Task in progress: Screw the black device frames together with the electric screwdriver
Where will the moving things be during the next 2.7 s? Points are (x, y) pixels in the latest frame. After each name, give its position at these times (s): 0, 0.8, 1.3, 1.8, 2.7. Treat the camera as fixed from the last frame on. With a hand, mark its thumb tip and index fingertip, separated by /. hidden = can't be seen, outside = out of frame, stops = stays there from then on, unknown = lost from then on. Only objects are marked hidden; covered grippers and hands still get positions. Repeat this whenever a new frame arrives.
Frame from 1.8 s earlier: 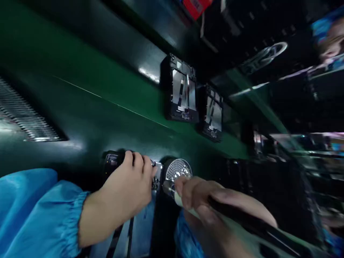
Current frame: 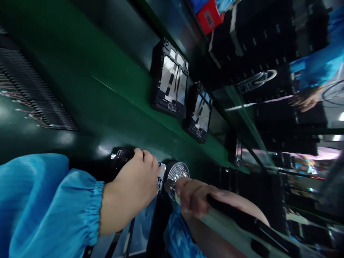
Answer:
white electric screwdriver: (236, 226) (235, 218) (233, 213) (237, 213) (245, 211)
black device frame with silver panel: (129, 219) (131, 216) (130, 215) (131, 212) (133, 211)

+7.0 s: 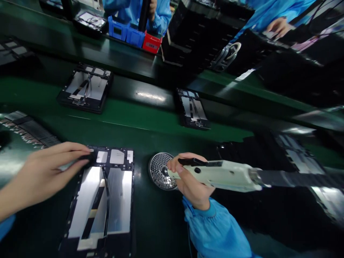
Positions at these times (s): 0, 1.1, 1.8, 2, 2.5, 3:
white electric screwdriver: (218, 175) (229, 174) (169, 155) (160, 151) (155, 153) (186, 165)
black device frame with silver panel: (102, 202) (102, 200) (113, 208) stops
right hand: (179, 165)/(185, 157) (191, 161)/(200, 154) (146, 153)/(146, 143) (143, 150)/(140, 142) (138, 153)/(137, 147) (162, 159)/(163, 151)

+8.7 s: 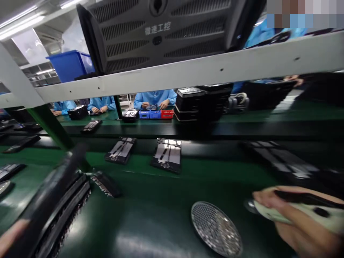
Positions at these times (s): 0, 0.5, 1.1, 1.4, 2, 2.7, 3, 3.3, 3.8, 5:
white electric screwdriver: hidden hidden (326, 214) (309, 205) (267, 194) (222, 197) (218, 197) (216, 199) (191, 186) (207, 199)
black device frame with silver panel: hidden (161, 240) (160, 238) (160, 238) (160, 228) (168, 251) (169, 254) (169, 255) (168, 251) (168, 250)
thin black strip part: hidden hidden (114, 178) (162, 186) (162, 186) (163, 207) (163, 208) stops

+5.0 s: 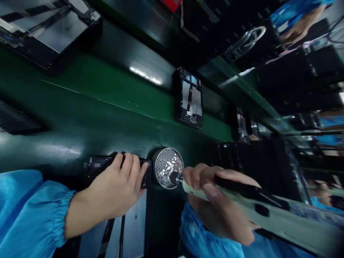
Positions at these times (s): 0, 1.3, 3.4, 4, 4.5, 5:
white electric screwdriver: (266, 214) (250, 237) hidden hidden (304, 211) (263, 204)
black device frame with silver panel: (116, 215) (113, 216) outside stops
black device frame with silver panel: (43, 25) (43, 25) hidden hidden (125, 240) (121, 234)
left hand: (143, 186)/(146, 163) (143, 185)/(145, 162) outside unknown
right hand: (201, 182)/(219, 173) (183, 196)/(201, 189) unknown

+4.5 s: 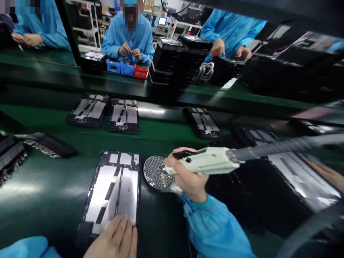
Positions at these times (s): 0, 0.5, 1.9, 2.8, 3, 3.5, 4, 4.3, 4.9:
white electric screwdriver: (202, 162) (181, 164) (176, 167) (209, 162) (198, 159) (143, 142) (141, 146) (144, 145) (157, 157)
thin black strip part: hidden hidden (116, 156) (120, 153) (119, 156) (118, 166) stops
left hand: (132, 237)/(137, 224) (77, 155)/(67, 148) (118, 161)/(122, 162) (136, 162)/(139, 159) (134, 172)/(137, 160) (134, 179)/(135, 166) stops
right hand: (171, 157)/(175, 151) (155, 163)/(159, 157) (151, 165)/(154, 160) (171, 158)/(175, 151) (167, 156)/(169, 148) (134, 147)/(133, 139) (134, 151)/(131, 144) (135, 149)/(134, 144) (146, 159)/(146, 154)

